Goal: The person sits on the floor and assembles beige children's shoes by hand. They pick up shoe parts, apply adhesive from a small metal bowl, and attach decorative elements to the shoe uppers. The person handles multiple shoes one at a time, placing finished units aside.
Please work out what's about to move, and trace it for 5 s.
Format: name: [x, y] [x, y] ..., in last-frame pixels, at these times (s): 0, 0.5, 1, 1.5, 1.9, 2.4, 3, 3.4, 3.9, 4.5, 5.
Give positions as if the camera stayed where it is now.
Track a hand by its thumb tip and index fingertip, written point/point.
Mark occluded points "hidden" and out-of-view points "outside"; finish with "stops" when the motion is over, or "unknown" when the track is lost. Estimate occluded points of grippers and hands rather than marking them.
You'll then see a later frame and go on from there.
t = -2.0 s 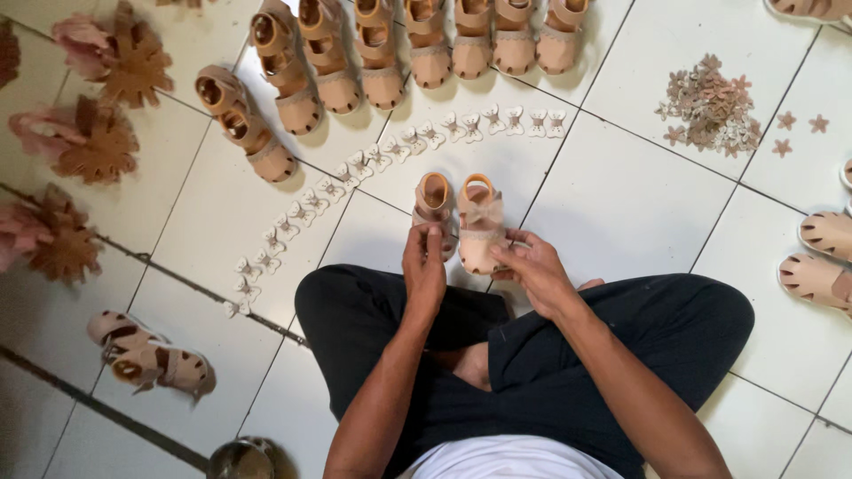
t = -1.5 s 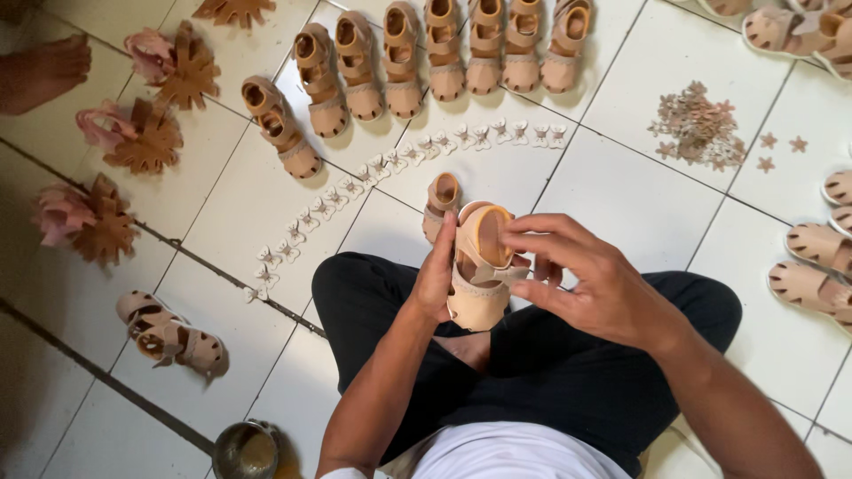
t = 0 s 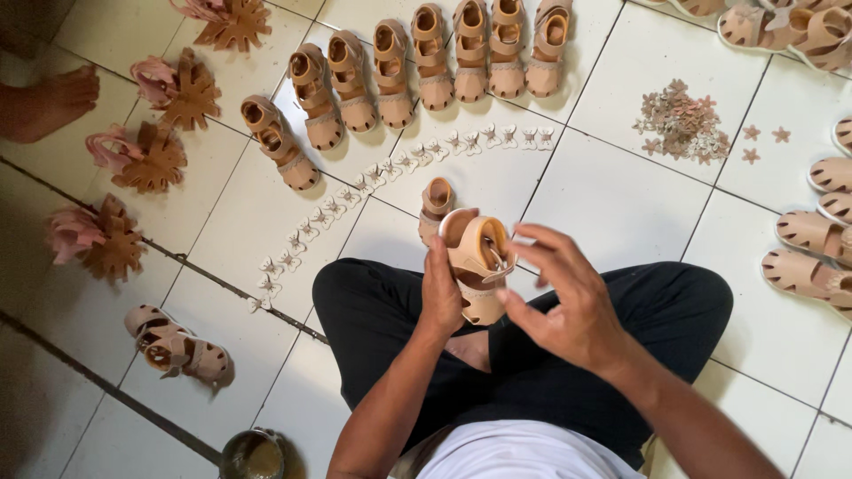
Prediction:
beige child's sandal: [477, 266] [472, 260] [486, 272] [476, 257] [506, 228] [503, 199] stops
beige child's sandal: [437, 208] [437, 208] [437, 208] [437, 208] [437, 213] [443, 213] [459, 214] stops
small butterfly bow: [546, 138] [546, 138] [546, 138] [546, 138] [546, 138] [546, 138] [550, 146] [483, 238] [463, 229] [485, 226] [466, 230]
left hand: [434, 237]/[471, 219] [423, 233]/[453, 215] [454, 225]/[499, 230] [438, 229]/[489, 220] [457, 245]/[448, 234] [452, 257]/[437, 214] [472, 255]/[456, 225] [446, 241]/[443, 227] [460, 232]/[459, 233] [466, 261]/[465, 262] [461, 238]/[459, 239]
right hand: [502, 290]/[508, 248] [496, 273]/[526, 218] [500, 277]/[491, 258] [507, 271]/[510, 243] [516, 242]/[523, 227] [542, 144]/[559, 147] [541, 163]/[549, 162] [489, 244]/[488, 228] [473, 234]/[473, 227] [489, 226]/[486, 230] [475, 239]/[474, 231]

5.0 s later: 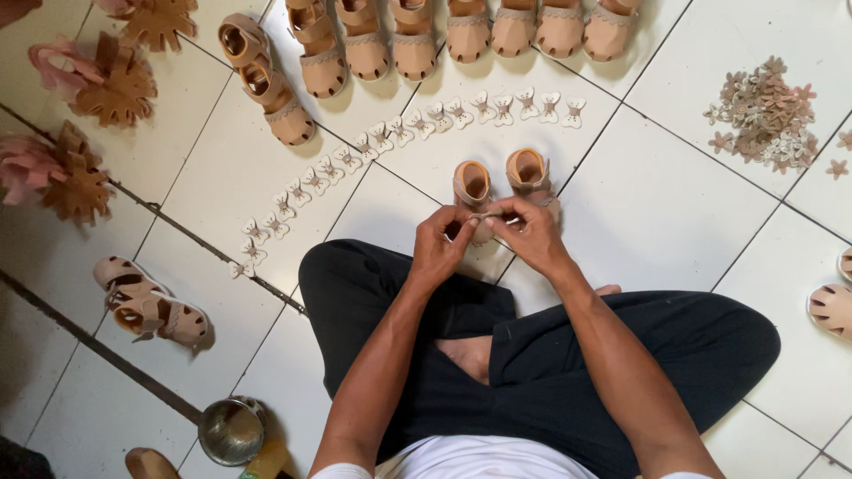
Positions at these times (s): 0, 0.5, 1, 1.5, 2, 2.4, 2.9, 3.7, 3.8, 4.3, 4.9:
beige child's sandal: [473, 197] [473, 197] [473, 197] [473, 197] [477, 205] [468, 226] [500, 287] [508, 307] [509, 303] [500, 289] [468, 268]
small butterfly bow: [482, 216] [482, 213] [480, 208] [479, 208] [480, 211] [477, 218] [518, 291] [513, 303] [514, 301] [522, 300] [466, 250]
left hand: [475, 221]/[472, 221] [473, 220]/[468, 218] [468, 212]/[462, 210] [469, 210]/[462, 209] [444, 200]/[449, 203] [428, 195]/[475, 193] [462, 221]/[515, 226] [478, 237]/[524, 243] [472, 236]/[514, 236] [452, 250]/[476, 222] [427, 233]/[483, 233]
right hand: [490, 222]/[490, 212] [490, 219]/[489, 210] [491, 210]/[495, 204] [490, 210]/[494, 205] [482, 239]/[504, 231] [484, 265]/[494, 245] [519, 318]/[507, 277] [528, 325]/[519, 303] [533, 331]/[521, 298] [515, 322]/[552, 263] [586, 218]/[612, 194]

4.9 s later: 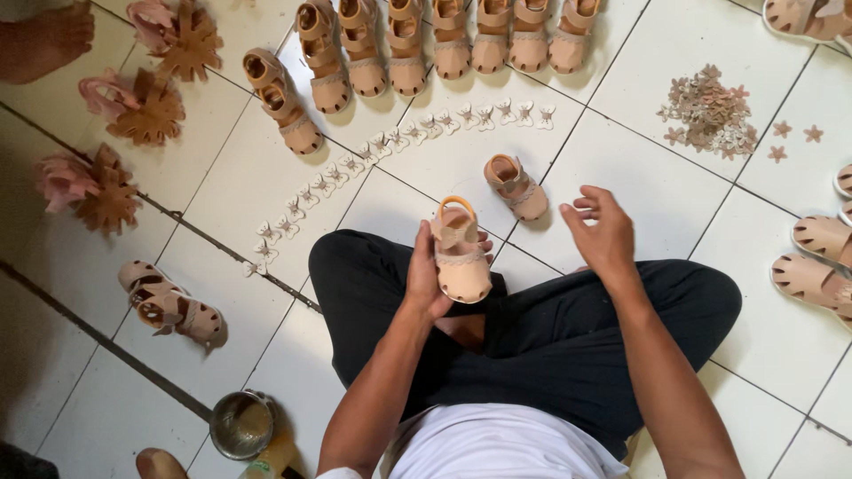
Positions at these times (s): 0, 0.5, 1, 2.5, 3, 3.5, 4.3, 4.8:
beige child's sandal: [515, 188] [512, 209] [507, 257] [155, 250] stops
beige child's sandal: [461, 250] [448, 268] [436, 294] [194, 276] [201, 284] stops
small butterfly bow: [458, 236] [453, 272] [439, 294] hidden hidden hidden hidden hidden
small butterfly bow: [256, 267] [256, 267] [256, 267] [256, 267] [256, 267] [256, 267] [261, 250] [357, 246]
left hand: [423, 223]/[473, 222] [426, 223]/[460, 229] [437, 242]/[466, 247] [203, 254]/[178, 259] [298, 253]/[251, 249] [278, 247]/[238, 242] [267, 253]/[251, 247] [379, 255]/[363, 240]
right hand: [562, 206]/[584, 185] [518, 238]/[522, 192] [535, 277]/[505, 225] [551, 218]/[556, 176] [539, 237]/[541, 196] [536, 259]/[539, 219] [531, 266]/[535, 227] [448, 246]/[436, 238]

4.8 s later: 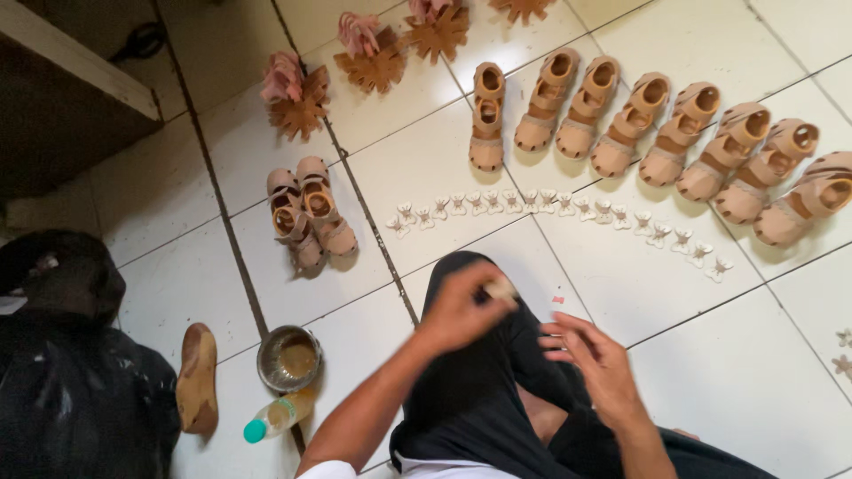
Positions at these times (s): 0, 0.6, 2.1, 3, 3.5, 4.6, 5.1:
beige child's sandal: [489, 84] [489, 84] [622, 276] [589, 259] [587, 274] [603, 282] [603, 282]
beige child's sandal: [486, 138] [486, 138] [666, 337] [668, 326] [692, 327] [702, 336] [702, 336]
small butterfly bow: [499, 289] [580, 336] [697, 358] [631, 348] [657, 344] [603, 292] [601, 290]
left hand: [508, 307]/[503, 285] [551, 317]/[569, 282] [654, 304]/[643, 274] [581, 293]/[570, 258] [566, 301]/[559, 272] [593, 290]/[590, 285] [590, 286]/[587, 281]
right hand: [569, 336]/[556, 319] [593, 329]/[590, 311] [711, 360]/[709, 353] [636, 340]/[634, 342] [668, 346]/[672, 345] [610, 299]/[613, 297] [607, 298]/[610, 297]

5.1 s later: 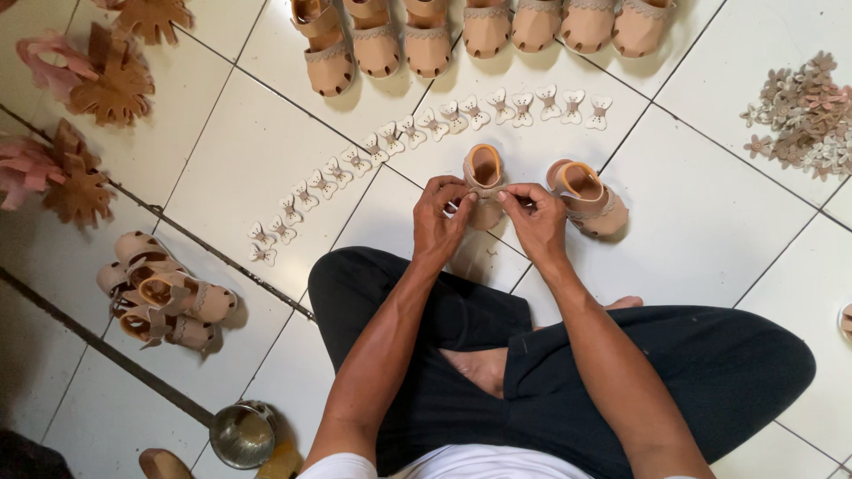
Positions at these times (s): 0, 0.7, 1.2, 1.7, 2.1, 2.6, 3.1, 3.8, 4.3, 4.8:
beige child's sandal: [485, 184] [485, 188] [491, 259] [510, 326] [525, 328] [532, 330] [531, 314] [513, 271] [463, 202] [462, 208]
beige child's sandal: [588, 198] [588, 198] [588, 198] [588, 198] [588, 198] [588, 198] [588, 198] [588, 198] [587, 189] [565, 186]
small butterfly bow: [487, 193] [486, 190] [504, 252] [522, 334] [527, 324] [541, 333] [541, 318] [535, 274] [467, 209] [462, 211]
small butterfly bow: [262, 253] [262, 253] [262, 253] [262, 253] [262, 253] [262, 253] [262, 253] [262, 253] [262, 253] [261, 236]
left hand: [475, 195]/[471, 191] [452, 190]/[455, 189] [453, 220]/[508, 223] [474, 253]/[527, 263] [485, 256]/[534, 259] [493, 240]/[557, 253] [474, 244]/[527, 238] [461, 229]/[495, 211] [448, 166]/[449, 157] [270, 228]/[241, 219]
right hand: [501, 194]/[506, 189] [492, 209]/[506, 198] [534, 286]/[546, 241] [531, 368]/[526, 327] [539, 355]/[532, 331] [572, 365]/[553, 331] [553, 332]/[545, 311] [556, 307]/[614, 254] [589, 216]/[630, 176] [560, 220]/[589, 183]

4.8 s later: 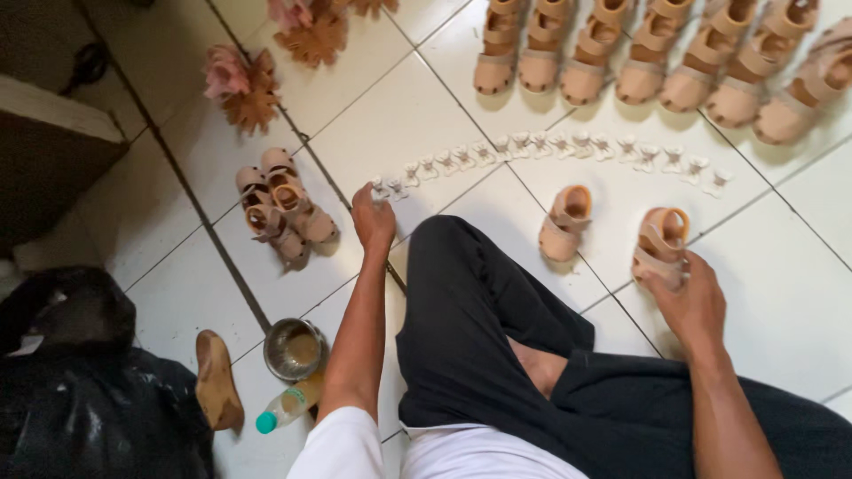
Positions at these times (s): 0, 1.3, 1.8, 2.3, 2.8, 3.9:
beige child's sandal: [660, 247] [662, 251] [657, 246] [664, 247] [664, 247] [627, 288]
small butterfly bow: [381, 193] [676, 291] [665, 276] [666, 260] [665, 257] [640, 281]
left hand: [386, 191]/[367, 175] [662, 303]/[642, 257] [628, 270]/[625, 239] [643, 259]/[637, 254] [642, 254]/[636, 249] [610, 243]/[651, 271]
right hand: [645, 276]/[684, 253] [686, 289]/[684, 282] [665, 282]/[677, 269] [667, 264]/[671, 262] [665, 262]/[669, 262] [662, 321]/[682, 300]

